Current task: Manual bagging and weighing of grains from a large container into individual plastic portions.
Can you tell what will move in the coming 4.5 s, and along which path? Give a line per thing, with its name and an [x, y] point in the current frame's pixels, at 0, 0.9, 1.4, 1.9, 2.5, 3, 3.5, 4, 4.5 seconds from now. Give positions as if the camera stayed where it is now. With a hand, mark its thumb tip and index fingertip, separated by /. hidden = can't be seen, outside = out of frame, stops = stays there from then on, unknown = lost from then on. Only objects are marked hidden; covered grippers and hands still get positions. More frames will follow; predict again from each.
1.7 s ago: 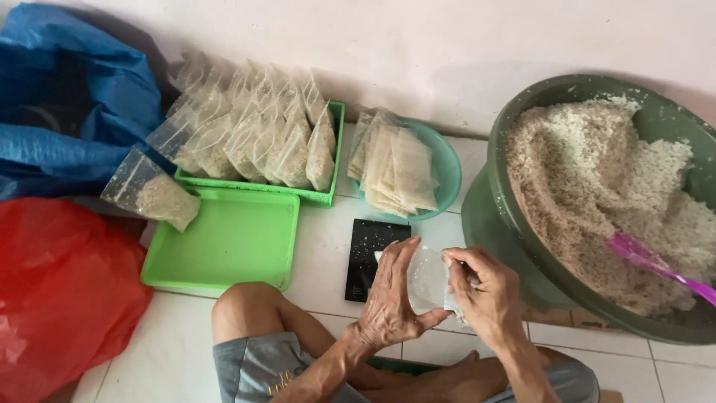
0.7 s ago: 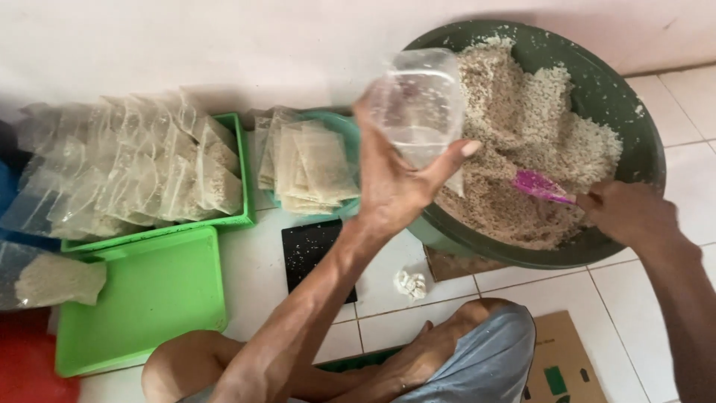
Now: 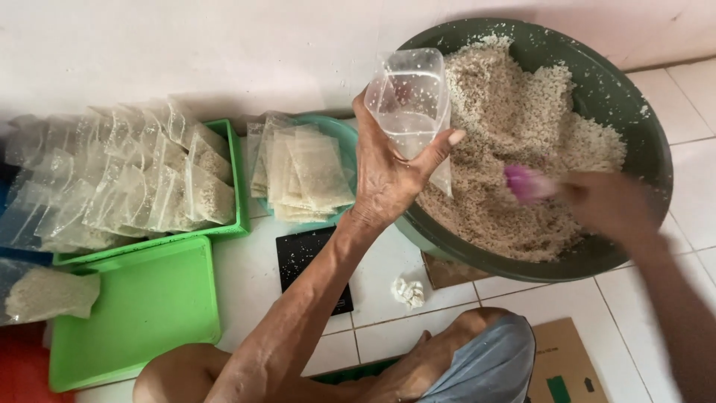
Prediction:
clear zip pouch: [412, 110] [513, 157] [520, 161] [511, 159] [489, 151] [484, 147] [484, 143] [494, 158] [497, 163]
magenta plastic rice scoop: [545, 186] [611, 145] [606, 134] [532, 151] [630, 123] [540, 207] [555, 204] [585, 161] [598, 115]
left hand: [461, 141]/[392, 83] [524, 192]/[490, 118] [531, 197]/[496, 119] [525, 203]/[479, 117] [487, 183]/[456, 130] [498, 180]/[449, 125] [499, 180]/[448, 123] [503, 196]/[463, 128] [500, 197]/[467, 132]
right hand: [561, 193]/[564, 195] [654, 150]/[654, 163] [666, 129]/[667, 135] [585, 138]/[588, 146] [687, 128]/[691, 131] [538, 212]/[546, 204] [549, 204]/[549, 205] [625, 160]/[632, 175] [658, 113]/[657, 123]

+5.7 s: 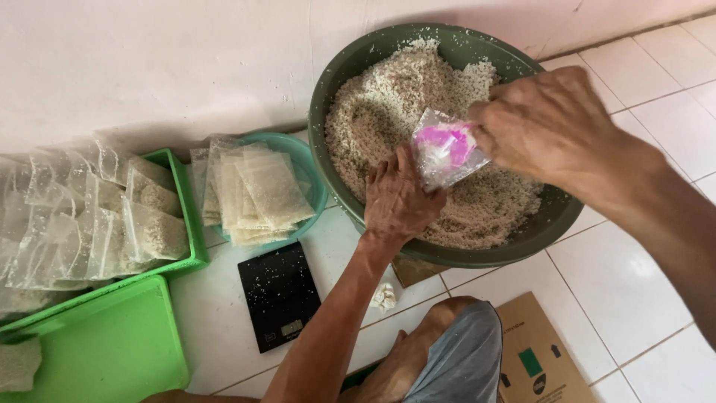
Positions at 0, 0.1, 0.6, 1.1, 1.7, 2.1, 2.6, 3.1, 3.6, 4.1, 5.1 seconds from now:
clear zip pouch: [445, 154] [441, 154] [435, 148] [431, 147] [436, 150] [437, 152] [441, 153] [441, 153] [442, 153] [434, 157] [450, 137]
magenta plastic rice scoop: [456, 140] [469, 123] [527, 147] [454, 203] [526, 124] [510, 100] [475, 125] [472, 121] [476, 111] [438, 110] [434, 51]
left hand: [444, 189]/[411, 144] [436, 183]/[408, 148] [436, 182]/[407, 153] [441, 181]/[408, 162] [435, 180]/[406, 152] [435, 182]/[406, 153] [436, 182]/[409, 152] [438, 180]/[413, 154] [441, 184]/[415, 155] [443, 187]/[412, 158] [458, 194]/[423, 138]
right hand: [497, 112]/[503, 124] [514, 102]/[524, 113] [562, 142]/[579, 145] [456, 199]/[456, 198] [568, 121]/[566, 127] [557, 93]/[563, 100] [522, 109]/[520, 112] [516, 104]/[543, 119] [495, 144]/[498, 153] [455, 152]/[459, 151] [480, 99]/[482, 103]

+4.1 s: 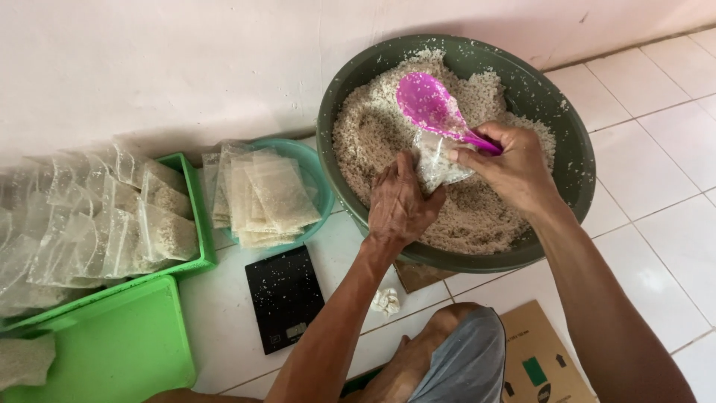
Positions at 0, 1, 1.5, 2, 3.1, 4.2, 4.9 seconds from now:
clear zip pouch: [439, 160] [454, 140] [438, 139] [431, 130] [415, 120] [434, 127] [439, 126]
magenta plastic rice scoop: [443, 114] [442, 57] [414, 83] [458, 53] [481, 171] [508, 78] [484, 194]
left hand: [447, 189]/[417, 161] [462, 196]/[428, 141] [451, 181]/[426, 147] [449, 181]/[422, 138] [439, 154]/[398, 133] [447, 173]/[405, 131] [453, 173]/[415, 128]
right hand: [459, 155]/[463, 154] [483, 103]/[486, 107] [461, 115]/[470, 121] [492, 98]/[493, 97] [502, 179]/[503, 179] [552, 79]/[556, 68] [506, 193]/[508, 187]

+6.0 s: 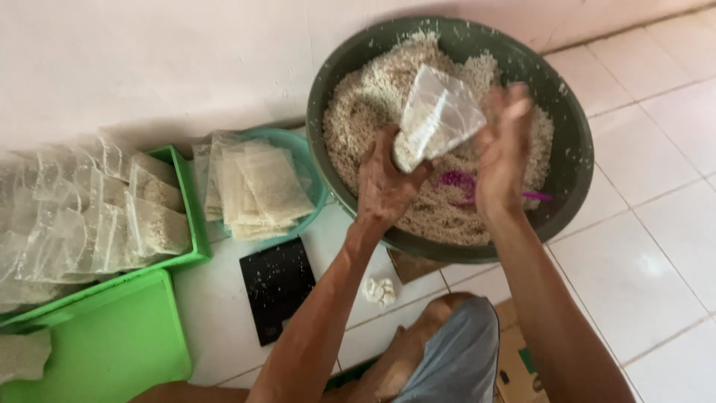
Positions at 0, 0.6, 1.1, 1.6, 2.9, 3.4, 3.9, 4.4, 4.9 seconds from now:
clear zip pouch: [434, 118] [441, 107] [465, 91] [461, 92] [440, 73] [443, 82] [425, 80] [268, 231] [261, 275]
left hand: [437, 154]/[401, 122] [437, 156]/[392, 114] [471, 153]/[412, 109] [402, 137]/[417, 137] [414, 151]/[425, 137] [432, 158]/[429, 140] [368, 153]/[365, 144] [218, 228]/[216, 237] [228, 280]/[231, 280]
right hand: [529, 111]/[504, 89] [467, 97]/[464, 86] [491, 68]/[492, 58] [493, 64]/[498, 70] [486, 12]/[489, 27] [492, 16]/[491, 10] [457, 23]/[459, 23] [281, 215]/[276, 218] [275, 266]/[271, 271]

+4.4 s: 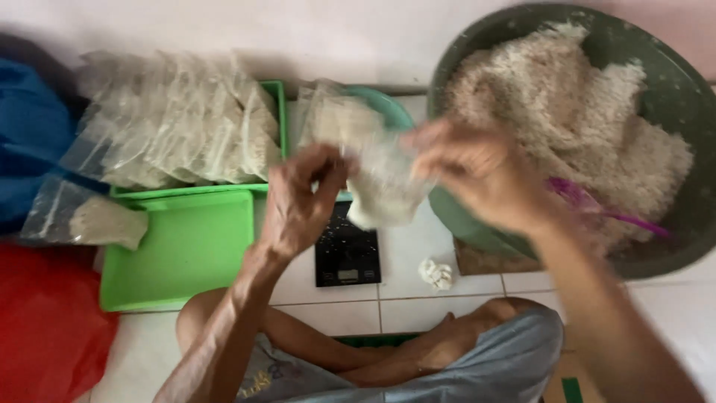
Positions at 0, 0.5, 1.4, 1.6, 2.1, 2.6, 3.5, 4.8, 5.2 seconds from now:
clear zip pouch: [386, 182] [343, 225] stops
left hand: [354, 164]/[350, 173] [318, 220]/[322, 221] [320, 237]/[309, 217] [298, 242]/[292, 234] [299, 252]/[299, 249] [301, 253]/[301, 251] [301, 248]/[305, 246] [315, 225]/[318, 224] [307, 230]/[302, 215]
right hand: [419, 168]/[417, 170] [365, 220]/[360, 224] [373, 249]/[380, 207] [392, 256]/[407, 231] [400, 270]/[407, 257] [401, 270]/[406, 258] [397, 260]/[398, 251] [371, 228]/[367, 227] [366, 233]/[372, 212]

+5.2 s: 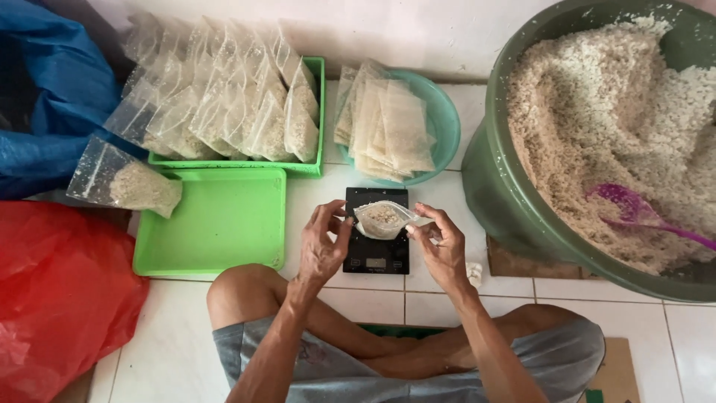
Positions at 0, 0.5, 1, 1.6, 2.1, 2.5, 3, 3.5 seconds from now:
clear zip pouch: [383, 219] [384, 220] [386, 225] [424, 260] [424, 270] [417, 271] [418, 274] [414, 262]
left hand: [350, 218]/[347, 203] [353, 219]/[353, 206] [354, 214]/[352, 205] [416, 244]/[415, 239] [423, 251]/[416, 257] [414, 250]/[405, 254] [401, 253]/[394, 258] [384, 247]/[379, 253]
right hand: [410, 227]/[418, 206] [410, 231]/[413, 215] [415, 221]/[412, 221] [438, 242]/[434, 248] [438, 254]/[434, 260] [426, 255]/[423, 258] [439, 258]/[431, 258] [444, 253]/[435, 252]

